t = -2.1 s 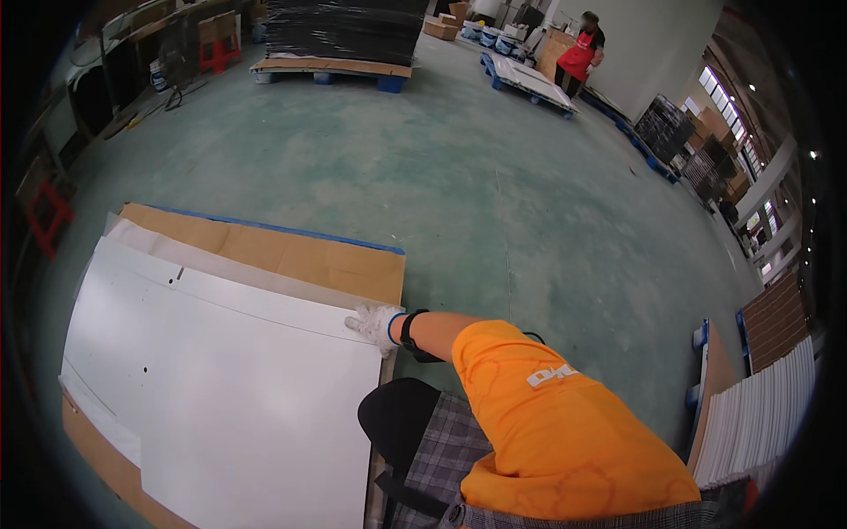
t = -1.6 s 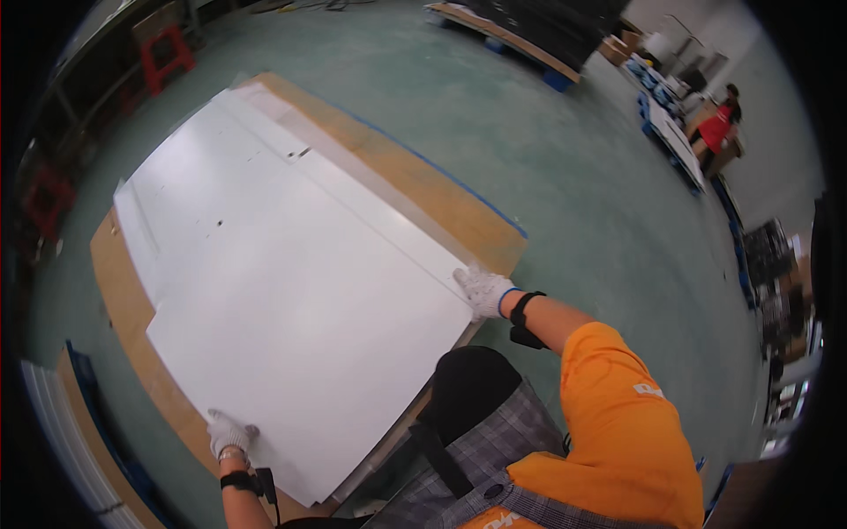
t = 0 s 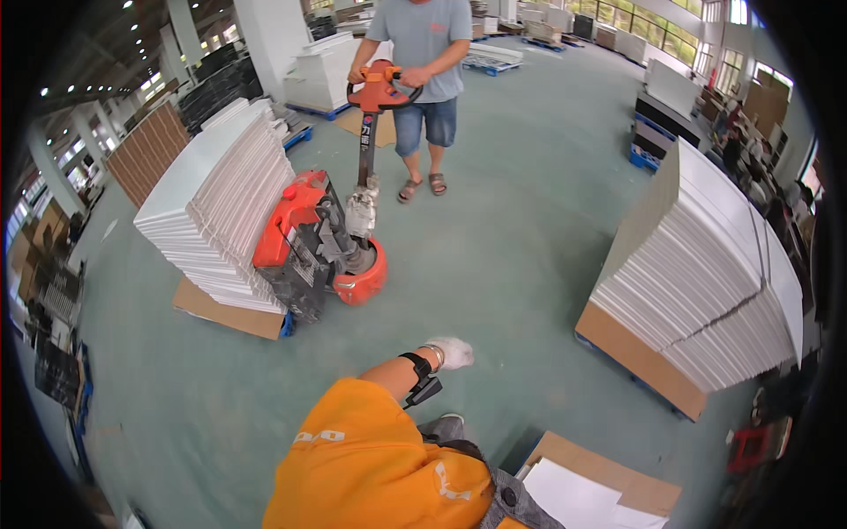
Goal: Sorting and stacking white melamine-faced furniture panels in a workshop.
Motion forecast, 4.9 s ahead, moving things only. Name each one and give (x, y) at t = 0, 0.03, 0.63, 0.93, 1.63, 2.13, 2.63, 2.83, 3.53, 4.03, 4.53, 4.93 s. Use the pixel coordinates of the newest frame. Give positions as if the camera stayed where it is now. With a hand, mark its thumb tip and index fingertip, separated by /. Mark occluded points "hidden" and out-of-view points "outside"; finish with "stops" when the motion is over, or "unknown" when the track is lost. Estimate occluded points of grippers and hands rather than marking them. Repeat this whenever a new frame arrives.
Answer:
left hand: (469, 364)/(464, 362) (467, 353)/(463, 352) (457, 298)/(450, 300) (476, 286)/(467, 291) (466, 293)/(456, 297) (454, 299)/(444, 303) (437, 326)/(428, 331) (431, 335)/(422, 341) (434, 324)/(425, 329) (428, 334)/(421, 338) (420, 342)/(413, 348) (407, 321)/(400, 326)
right hand: (551, 511)/(548, 514) (555, 501)/(552, 504) (596, 359)/(595, 364) (622, 309)/(622, 315) (618, 278)/(617, 285) (618, 307)/(619, 307) (607, 295)/(605, 294) (602, 298)/(601, 296) (608, 315)/(604, 313) (597, 297)/(598, 297) (597, 297)/(598, 297) (603, 313)/(607, 312)

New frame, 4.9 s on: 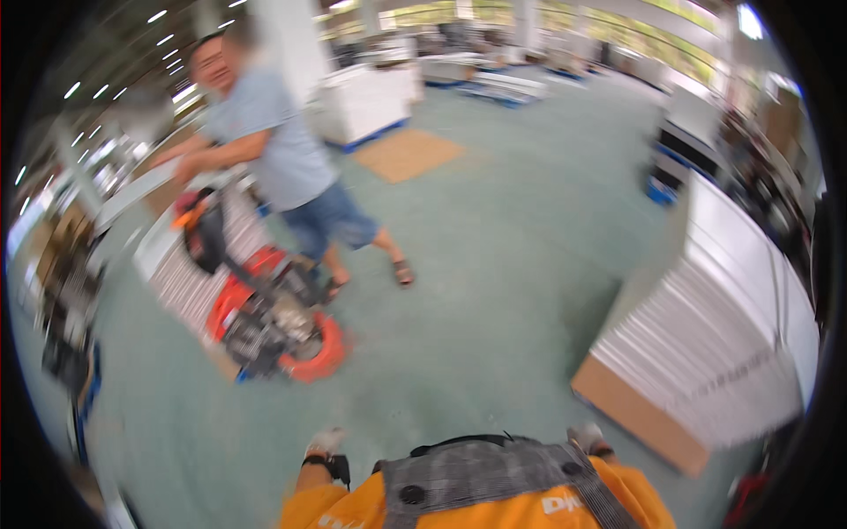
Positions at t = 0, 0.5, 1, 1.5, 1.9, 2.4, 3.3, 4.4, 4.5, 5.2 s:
left hand: (344, 434)/(342, 434) (342, 423)/(334, 418) (365, 396)/(361, 399) (363, 399)/(359, 401) (373, 405)/(373, 399) (383, 403)/(381, 399) (371, 414)/(366, 415) (442, 372)/(436, 370) (434, 360)/(432, 354) (508, 217)/(506, 221)
right hand: (566, 442)/(572, 438) (559, 461)/(557, 453) (559, 471)/(560, 469) (557, 480)/(558, 479) (560, 490)/(560, 488) (565, 487)/(564, 487) (567, 459)/(568, 455) (658, 401)/(649, 399) (663, 388)/(655, 386) (709, 262)/(710, 277)

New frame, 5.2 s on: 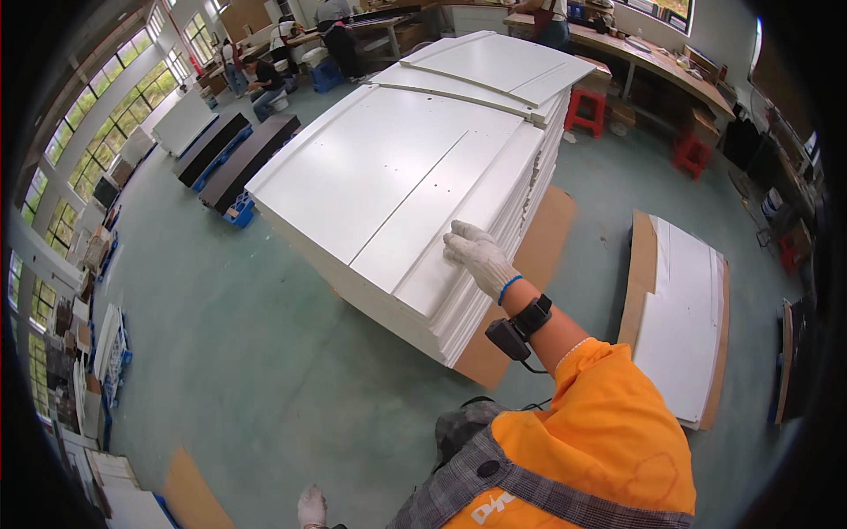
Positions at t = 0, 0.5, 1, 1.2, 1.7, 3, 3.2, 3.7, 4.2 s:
white melamine panel with groove and drilled holes: (397, 179) (397, 179) (377, 170) (376, 168) (384, 170) (374, 174) stops
left hand: (314, 489)/(317, 489) (253, 342)/(248, 331) (261, 205)/(252, 188) (272, 180)/(264, 161) (285, 177)/(278, 159) (269, 199)/(268, 175) (267, 201)/(268, 177) (258, 219)/(263, 193) (252, 234)/(256, 205)
right hand: (448, 238)/(454, 230) (444, 234)/(454, 227) (445, 255)/(464, 246) (433, 277)/(456, 275) (432, 281)/(460, 292) (431, 297)/(445, 319) (435, 297)/(448, 320) (454, 311)/(471, 331) (453, 306)/(467, 327)

